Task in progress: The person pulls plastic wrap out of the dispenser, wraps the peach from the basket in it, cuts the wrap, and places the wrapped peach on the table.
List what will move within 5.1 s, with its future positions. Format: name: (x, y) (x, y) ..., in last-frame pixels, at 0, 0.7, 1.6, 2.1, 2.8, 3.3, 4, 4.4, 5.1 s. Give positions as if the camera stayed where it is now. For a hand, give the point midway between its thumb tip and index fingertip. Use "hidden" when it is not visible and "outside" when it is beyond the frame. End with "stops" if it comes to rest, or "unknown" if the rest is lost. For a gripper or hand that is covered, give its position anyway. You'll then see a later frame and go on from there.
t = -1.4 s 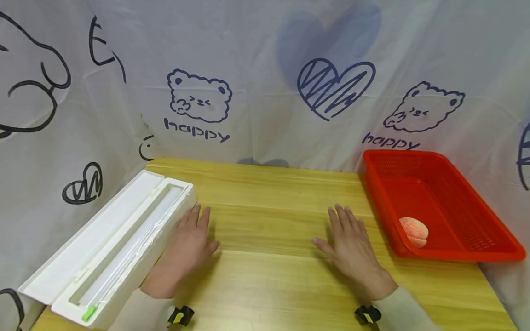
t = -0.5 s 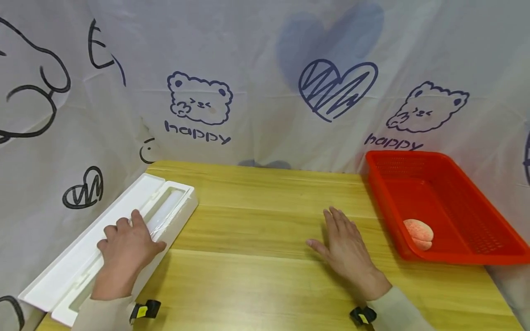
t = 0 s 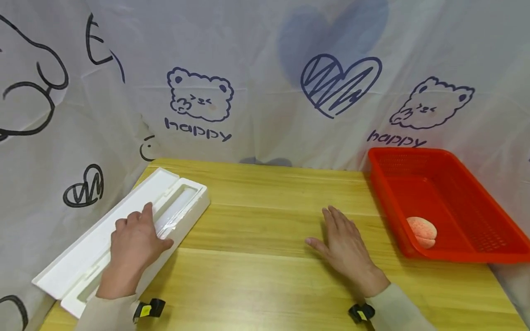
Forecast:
white plastic wrap dispenser: (134, 246) (194, 223) (231, 212) (230, 217) (259, 205) (275, 192) (290, 180) stops
left hand: (165, 220) (216, 210) (230, 205) (172, 218) (201, 198) (217, 183) (235, 173) stops
right hand: (312, 221) (307, 219) (291, 209) (289, 200) (316, 199) (328, 193) (340, 180) stops

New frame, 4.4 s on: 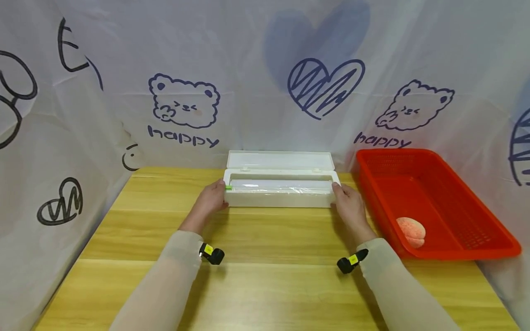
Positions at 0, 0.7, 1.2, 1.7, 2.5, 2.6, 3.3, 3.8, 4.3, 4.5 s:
left hand: (224, 179) (224, 180) (221, 191) (233, 194) (237, 189) (235, 189) (235, 192) (234, 187) (234, 181) (234, 172)
right hand: (329, 182) (332, 183) (337, 186) (322, 191) (324, 189) (324, 188) (322, 192) (323, 184) (324, 178) (324, 170)

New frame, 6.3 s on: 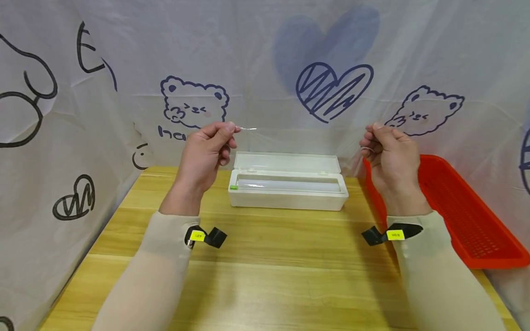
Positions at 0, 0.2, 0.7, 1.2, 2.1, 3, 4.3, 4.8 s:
clear plastic wrap sheet: (296, 154) (298, 152) (301, 152) (306, 175) (294, 246) (295, 277) (287, 271) (291, 271)
left hand: (237, 131) (234, 130) (231, 135) (225, 175) (211, 280) outside outside (240, 315)
right hand: (363, 125) (369, 122) (386, 123) (405, 159) (374, 274) outside (323, 302) (315, 314)

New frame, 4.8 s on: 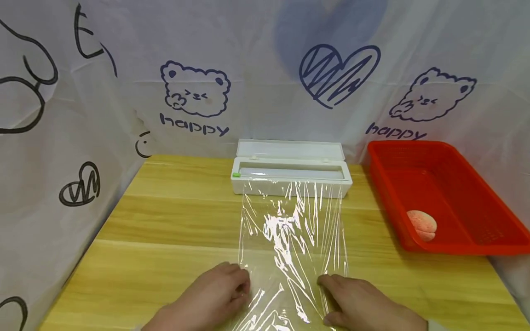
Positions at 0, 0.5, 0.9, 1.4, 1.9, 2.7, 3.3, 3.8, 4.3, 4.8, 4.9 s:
left hand: (243, 296) (244, 300) (244, 299) (244, 295) (241, 296) (240, 296) (244, 287) (245, 283) (245, 272) stops
right hand: (316, 296) (328, 304) (330, 284) (326, 269) (329, 275) (331, 284) (331, 281) (340, 255) (377, 208) (406, 205) (403, 208)

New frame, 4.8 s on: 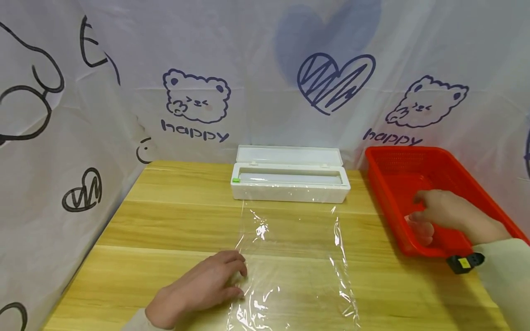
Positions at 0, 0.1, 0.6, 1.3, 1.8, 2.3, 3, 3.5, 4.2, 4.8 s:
peach: (420, 230) (420, 230) (419, 227) (413, 200) (352, 204) (295, 289) (292, 300) (292, 300) (287, 296) (286, 298)
left hand: (243, 279) (243, 278) (246, 279) (246, 279) (248, 280) (247, 286) (257, 308) (258, 324) (262, 311) (260, 310)
right hand: (403, 210) (400, 212) (403, 217) (401, 195) (346, 202) (289, 281) (286, 293) (286, 292) (288, 299) (285, 287)

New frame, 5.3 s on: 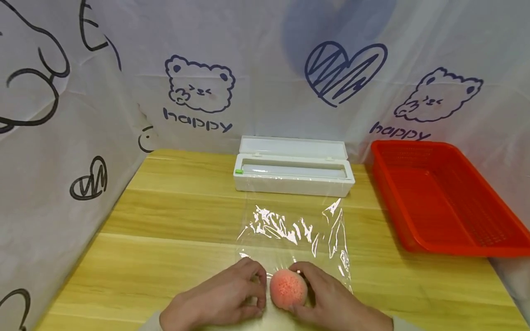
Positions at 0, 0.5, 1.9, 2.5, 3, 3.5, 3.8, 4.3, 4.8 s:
clear plastic wrap sheet: (294, 246) (294, 244) (292, 237) (294, 231) (293, 230) (293, 230) (293, 230) (293, 225) (293, 222)
peach: (288, 290) (289, 291) (289, 274) (291, 274) (291, 268) (292, 266) (292, 264) (291, 259) (289, 255)
left hand: (261, 302) (261, 297) (234, 257) (286, 273) (291, 259) (290, 254) (290, 252) (291, 243) (290, 238)
right hand: (284, 282) (282, 288) (284, 264) (285, 262) (288, 253) (318, 268) (327, 261) (294, 254) (289, 250)

